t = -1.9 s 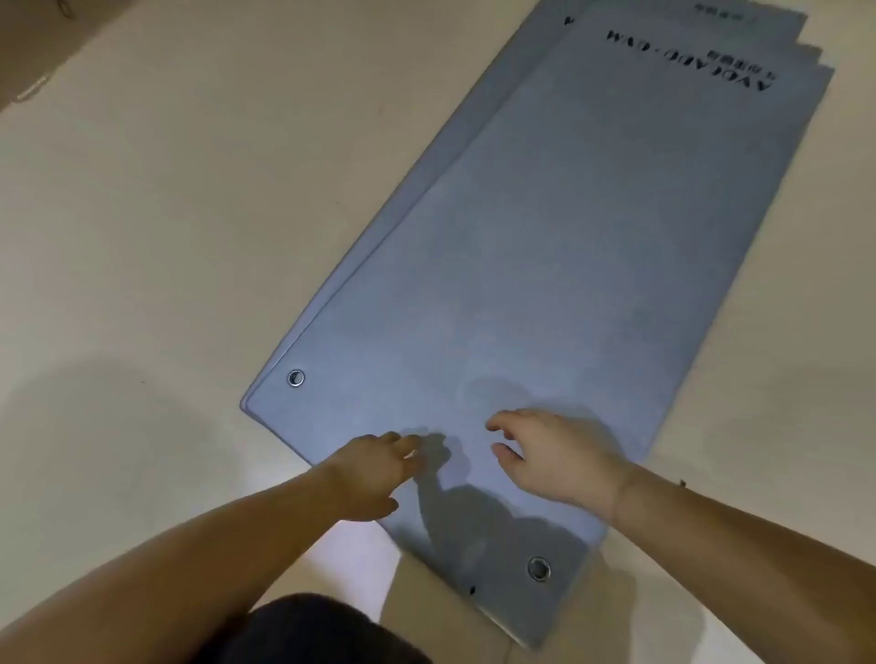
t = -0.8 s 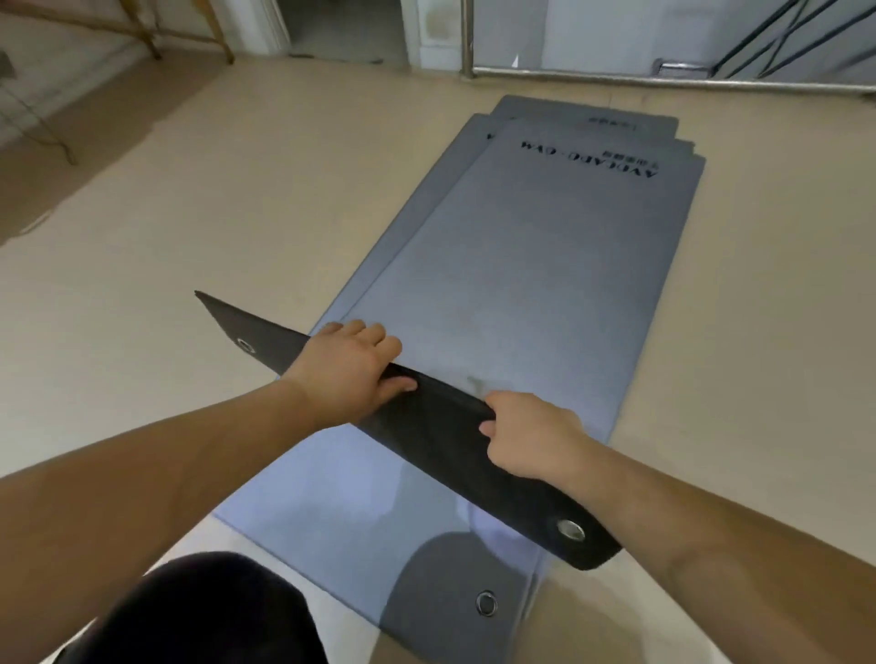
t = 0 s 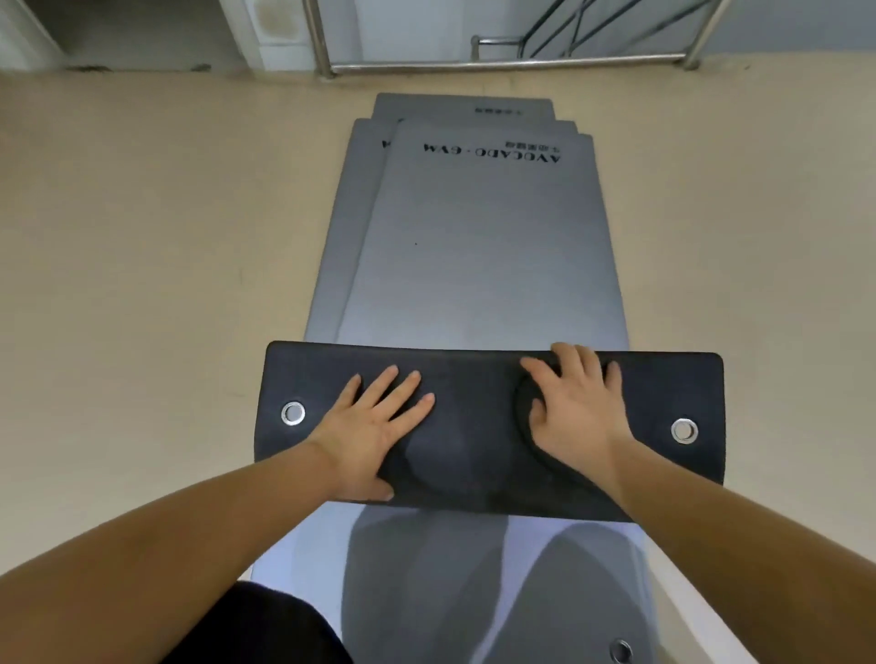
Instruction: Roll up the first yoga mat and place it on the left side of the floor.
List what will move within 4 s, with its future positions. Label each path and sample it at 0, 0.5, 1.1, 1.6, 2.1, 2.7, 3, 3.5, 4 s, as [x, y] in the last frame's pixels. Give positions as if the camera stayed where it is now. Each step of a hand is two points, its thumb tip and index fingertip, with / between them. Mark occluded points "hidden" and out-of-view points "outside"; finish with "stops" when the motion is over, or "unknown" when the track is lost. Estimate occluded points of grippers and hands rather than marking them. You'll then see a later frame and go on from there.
gray and black yoga mat: [482, 363] [468, 357] [480, 360] [483, 367] [488, 405] [488, 397] [482, 393] [480, 400] [486, 374]
left hand: [397, 484]/[431, 389] [395, 453]/[423, 379] [393, 471]/[421, 385] [393, 472]/[425, 410] [401, 448]/[423, 383] [355, 446]/[338, 372] [345, 444]/[330, 392] [357, 416]/[326, 374] [413, 458]/[419, 361]
right hand: [534, 404]/[527, 359] [483, 447]/[489, 396] [503, 478]/[500, 390] [534, 475]/[505, 404] [540, 441]/[504, 367] [525, 445]/[513, 353] [502, 468]/[480, 367] [490, 453]/[468, 363] [476, 400]/[479, 345]

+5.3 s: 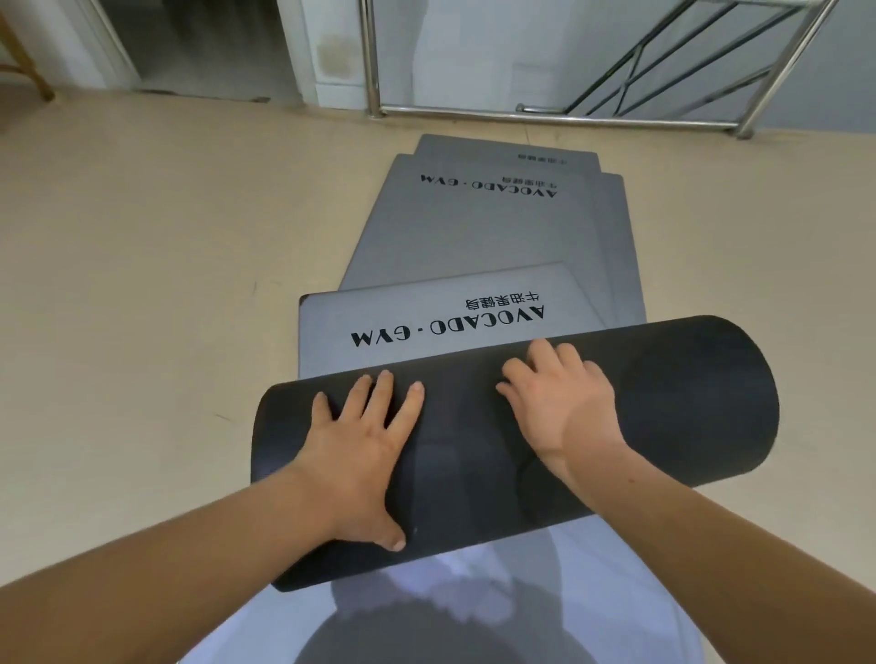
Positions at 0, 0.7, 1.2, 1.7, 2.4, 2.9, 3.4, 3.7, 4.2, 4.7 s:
gray and black yoga mat: [493, 424] [482, 405] [503, 408] [487, 383] [467, 358] [403, 346] [369, 341] [376, 359] [410, 371] [361, 368]
left hand: [409, 539]/[424, 381] [256, 430]/[311, 374] [349, 451]/[383, 446] [373, 375]/[363, 360] [360, 443]/[334, 394] [304, 430]/[321, 402] [293, 430]/[308, 391] [278, 438]/[313, 421] [330, 503]/[346, 471] [278, 477]/[304, 464]
right hand: [513, 409]/[520, 394] [482, 471]/[488, 360] [510, 371]/[526, 353] [443, 374]/[432, 339] [448, 409]/[520, 371] [384, 414]/[468, 366] [346, 434]/[462, 388] [365, 446]/[472, 399] [417, 462]/[504, 410] [363, 448]/[454, 399]

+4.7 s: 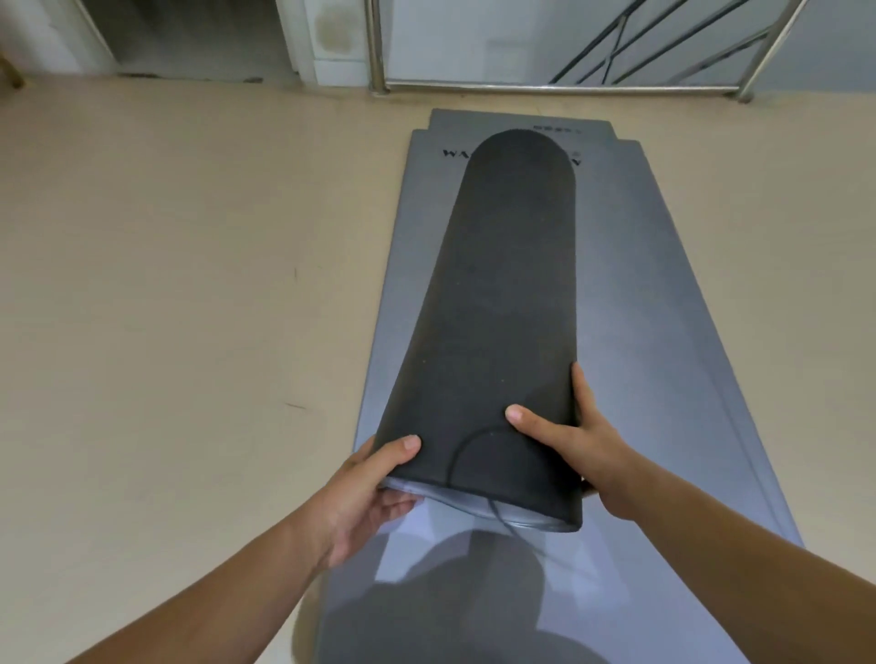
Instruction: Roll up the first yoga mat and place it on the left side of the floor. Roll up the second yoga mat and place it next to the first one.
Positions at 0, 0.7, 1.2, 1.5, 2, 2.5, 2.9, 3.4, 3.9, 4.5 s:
gray and black yoga mat: [500, 329] outside outside outside outside outside outside [74, 283] stops
left hand: [422, 449]/[419, 439] outside outside outside outside outside outside [125, 453]/[112, 414] outside/[460, 590] outside
right hand: [509, 411]/[570, 359] [4, 467]/[151, 375] outside/[72, 372] outside outside outside outside [123, 419]/[138, 427] [487, 542]/[490, 548] [467, 642]/[471, 645]

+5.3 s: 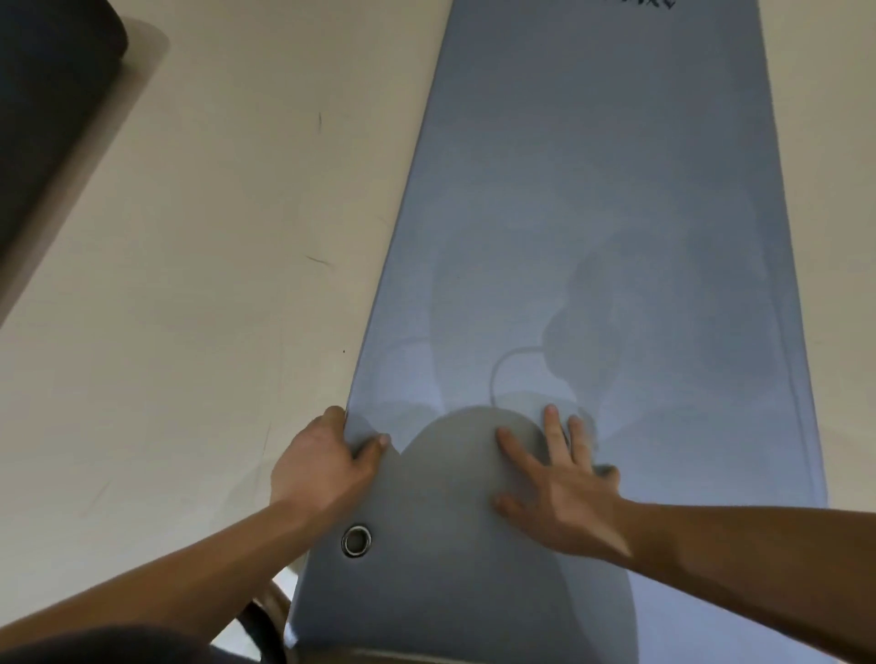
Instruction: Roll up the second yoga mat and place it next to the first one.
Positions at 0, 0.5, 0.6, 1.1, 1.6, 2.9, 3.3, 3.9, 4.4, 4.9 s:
gray and black yoga mat: [589, 294] [595, 268] [597, 271] [620, 236] [616, 242] [583, 277] [577, 311] [574, 265] [576, 266] [574, 246]
left hand: [380, 433]/[348, 438] [379, 380]/[412, 338] [366, 444]/[424, 407] [481, 277]/[436, 313] [446, 294]/[418, 346] [486, 398]/[532, 318] [463, 355]/[497, 293] [496, 391]/[531, 244] [496, 369]/[526, 250] [505, 351]/[549, 238]
right hand: [494, 491]/[500, 423] [526, 444]/[520, 379] [533, 434]/[523, 372] [647, 349]/[648, 363] [679, 309]/[716, 291] [652, 419]/[643, 325] [700, 406]/[648, 295] [617, 229]/[630, 218] [596, 330]/[622, 244] [611, 336]/[609, 217]

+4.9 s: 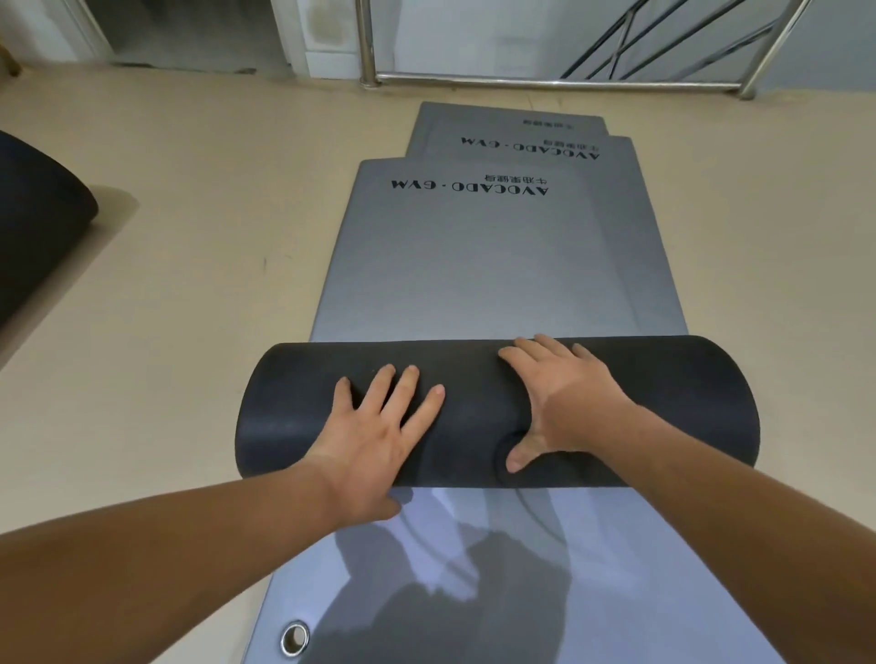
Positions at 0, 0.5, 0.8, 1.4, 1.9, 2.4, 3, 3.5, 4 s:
gray and black yoga mat: [486, 370] [482, 352] [481, 415] [478, 393] [466, 378] [470, 365] [465, 477] [487, 413] [494, 378]
left hand: [410, 490]/[437, 379] [395, 450]/[436, 347] [356, 508]/[434, 420] [416, 515]/[409, 391] [400, 462]/[396, 372] [384, 456]/[395, 344] [328, 525]/[399, 445] [401, 515]/[402, 383] [398, 432]/[411, 309]
right hand: [504, 471]/[498, 353] [514, 448]/[511, 352] [549, 518]/[511, 411] [509, 364]/[521, 337] [491, 486]/[498, 365] [497, 477]/[483, 355] [544, 542]/[477, 419] [508, 328]/[514, 321] [468, 460]/[459, 336]

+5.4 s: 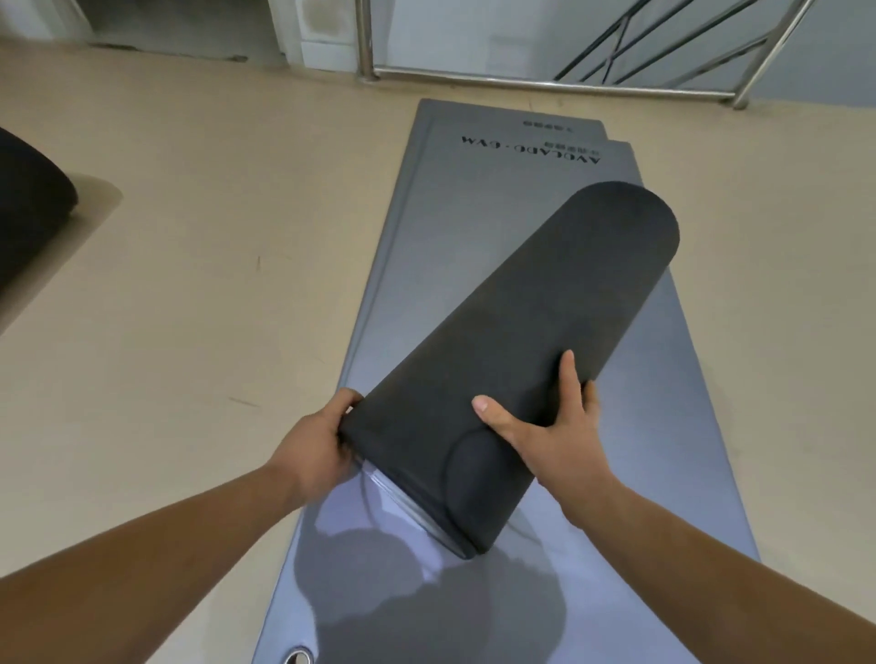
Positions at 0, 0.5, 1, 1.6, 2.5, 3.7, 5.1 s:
gray and black yoga mat: [509, 356] [430, 340] [119, 346] outside outside outside outside
left hand: [344, 445]/[365, 420] [279, 456]/[293, 435] outside/[16, 524] outside outside outside outside
right hand: [476, 406]/[566, 348] [357, 423]/[451, 334] [31, 468]/[134, 337] outside outside outside outside/[42, 358]

